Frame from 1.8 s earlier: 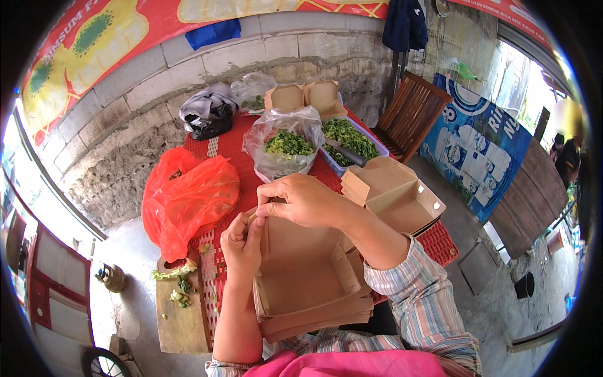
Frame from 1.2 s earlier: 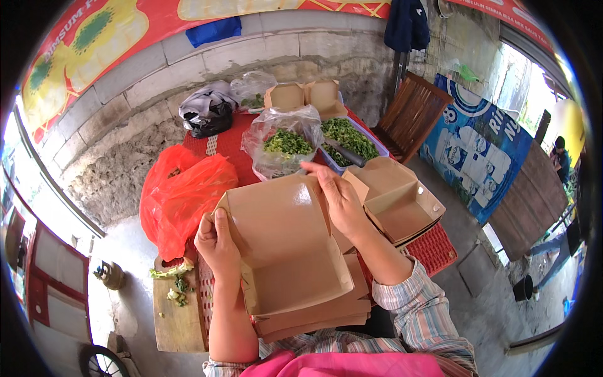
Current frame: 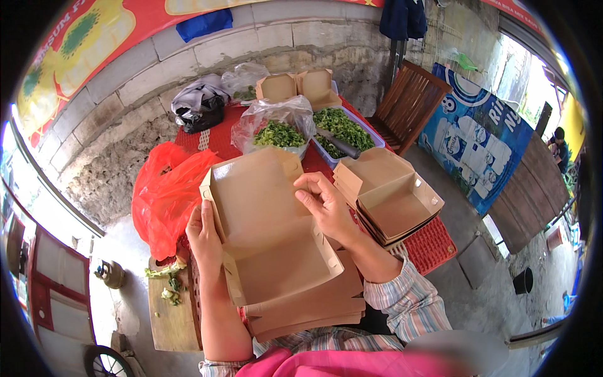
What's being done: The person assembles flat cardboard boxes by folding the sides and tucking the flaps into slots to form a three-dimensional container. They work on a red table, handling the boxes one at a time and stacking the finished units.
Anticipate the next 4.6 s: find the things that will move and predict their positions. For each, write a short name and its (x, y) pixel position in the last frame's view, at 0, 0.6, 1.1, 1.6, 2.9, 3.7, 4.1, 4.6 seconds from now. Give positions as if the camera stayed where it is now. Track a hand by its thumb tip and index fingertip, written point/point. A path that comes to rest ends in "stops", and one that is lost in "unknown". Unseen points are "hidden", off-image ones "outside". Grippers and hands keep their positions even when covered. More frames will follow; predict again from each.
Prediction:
assembled brown cardboard box: (268, 231) (266, 208) (267, 218) (257, 217) (390, 186) (384, 194) (388, 201) (385, 205)
stack of nested cardboard boxes: (387, 193) (387, 193) (387, 193) (387, 193) (387, 193) (376, 227) (377, 230) (371, 232)
left hand: (203, 202)/(214, 206) (218, 202)/(227, 208) (225, 209)/(220, 200) (225, 218)/(224, 216) (357, 193)/(354, 171) (351, 194)/(345, 176) stops
right hand: (298, 191)/(298, 182) (291, 198)/(294, 177) (296, 208)/(282, 192) (289, 213)/(276, 193) (413, 154)/(405, 149) (401, 173)/(396, 157) (406, 183)/(400, 167) (402, 185)/(395, 169)

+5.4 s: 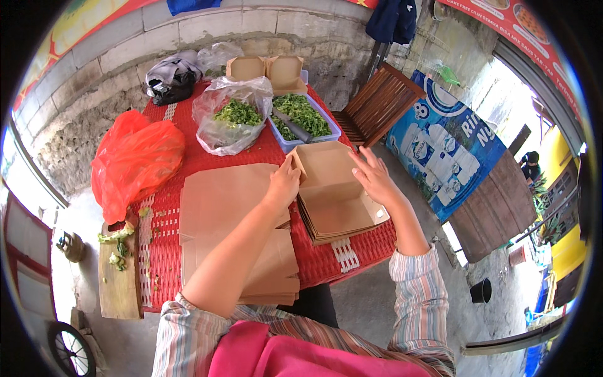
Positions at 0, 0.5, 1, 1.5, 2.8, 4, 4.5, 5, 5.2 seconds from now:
assembled brown cardboard box: (334, 188) (335, 175) stops
flat brown cardboard box blank: (228, 221) (228, 221) (216, 232) (214, 230) (225, 228) (219, 239) (219, 237) stops
stack of nested cardboard boxes: (311, 212) (299, 196) stops
left hand: (294, 173)/(287, 159) (237, 265)/(238, 238) (230, 305)/(226, 273) (222, 296)/(221, 282) (200, 302)/(203, 287) (197, 283)/(178, 258) (206, 292)/(211, 269) (225, 311)/(224, 285) (220, 308)/(216, 284)
right hand: (351, 172)/(347, 155) (318, 240)/(313, 208) (273, 299)/(261, 272) (276, 290)/(270, 275) (293, 297)/(278, 282) (278, 261)/(297, 215) (265, 279)/(250, 259) (241, 301)/(218, 275) (256, 294)/(236, 267)

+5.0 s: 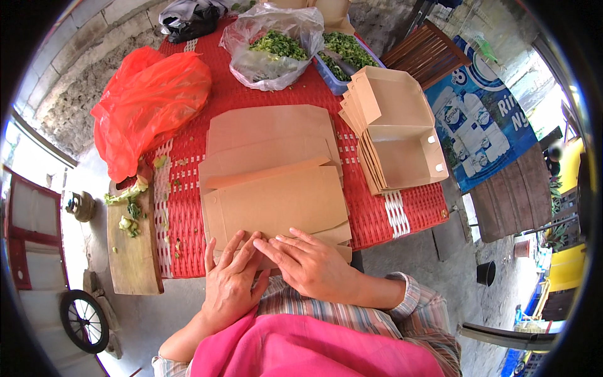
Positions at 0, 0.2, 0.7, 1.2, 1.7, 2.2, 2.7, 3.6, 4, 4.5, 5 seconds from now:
flat brown cardboard box blank: (271, 193) (273, 192) (272, 192) (265, 207) (275, 254) (270, 199) (264, 201) (265, 205) (269, 200) (238, 142) (258, 171)
left hand: (261, 276)/(261, 246) (255, 273)/(252, 244) (222, 265)/(221, 244) (207, 267)/(202, 265) (217, 325)/(209, 314) (219, 247)/(199, 222) (248, 265)/(256, 244) (237, 278)/(242, 255) (254, 254)/(254, 234) (171, 224)/(178, 216) (247, 244)/(242, 226)
right hand: (282, 266)/(260, 237) (301, 258)/(282, 227) (342, 237)/(337, 208) (338, 247)/(359, 194) (338, 257)/(323, 245) (324, 230)/(334, 190) (313, 233)/(303, 204) (327, 247)/(323, 232) (365, 227)/(360, 214) (296, 221)/(309, 163) (309, 235)/(293, 220)

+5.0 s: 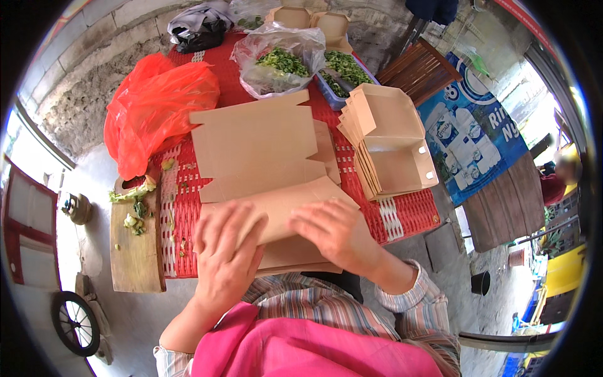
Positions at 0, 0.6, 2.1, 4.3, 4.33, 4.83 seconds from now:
flat brown cardboard box blank: (264, 174) (263, 173) (266, 180) (265, 202) (265, 202) (263, 212)
left hand: (251, 242)/(248, 224) (252, 236)/(252, 225) (200, 257)/(207, 231) (272, 274)/(282, 240) (273, 274)/(282, 240) (236, 290)/(238, 250)
right hand: (309, 235)/(295, 220) (302, 231)/(296, 219) (268, 238)/(256, 211) (318, 258)/(314, 238) (318, 257)/(313, 238) (282, 284)/(268, 259)

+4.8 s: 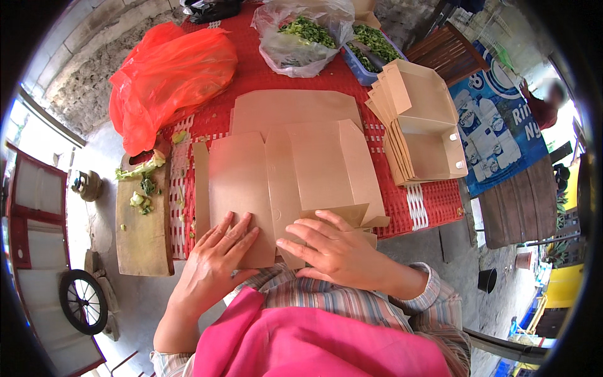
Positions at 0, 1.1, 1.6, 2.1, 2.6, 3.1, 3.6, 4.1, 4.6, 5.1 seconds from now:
flat brown cardboard box blank: (285, 190) (282, 179) (283, 183) (281, 183) (275, 182) (288, 178) (285, 161) (290, 169) stops
left hand: (250, 274)/(255, 231) (214, 241)/(218, 231) (202, 262)/(207, 244) (204, 240)/(197, 238) (205, 263)/(196, 242) (219, 174)/(149, 131) (303, 229)/(315, 211) (312, 231)/(316, 220) (323, 210)/(333, 197) (300, 248)/(308, 217)
right hand: (301, 270)/(288, 242) (273, 261)/(253, 243) (256, 271)/(232, 246) (258, 269)/(233, 243) (251, 261)/(246, 251) (369, 217)/(382, 206) (369, 213)/(375, 184) (368, 232)/(367, 221) (360, 222)/(354, 203) (357, 239)/(347, 211)

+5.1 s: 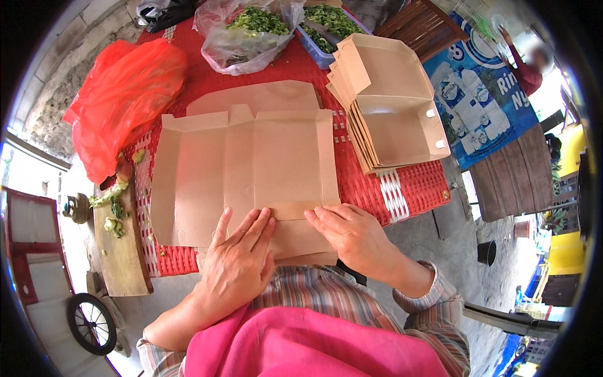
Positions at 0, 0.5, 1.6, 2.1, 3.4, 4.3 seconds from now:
flat brown cardboard box blank: (244, 173) (250, 181) (254, 180) (257, 184) (263, 183) (71, 137)
left hand: (266, 255)/(271, 221) (236, 279)/(224, 231) (219, 241)/(226, 225) (191, 270)/(179, 254) (219, 252)/(226, 233) (127, 123)/(118, 97)
right hand: (328, 238)/(312, 210) (290, 264)/(267, 239) (269, 247)/(246, 230) (253, 263)/(223, 245) (338, 237)/(326, 221) (168, 182)/(170, 58)

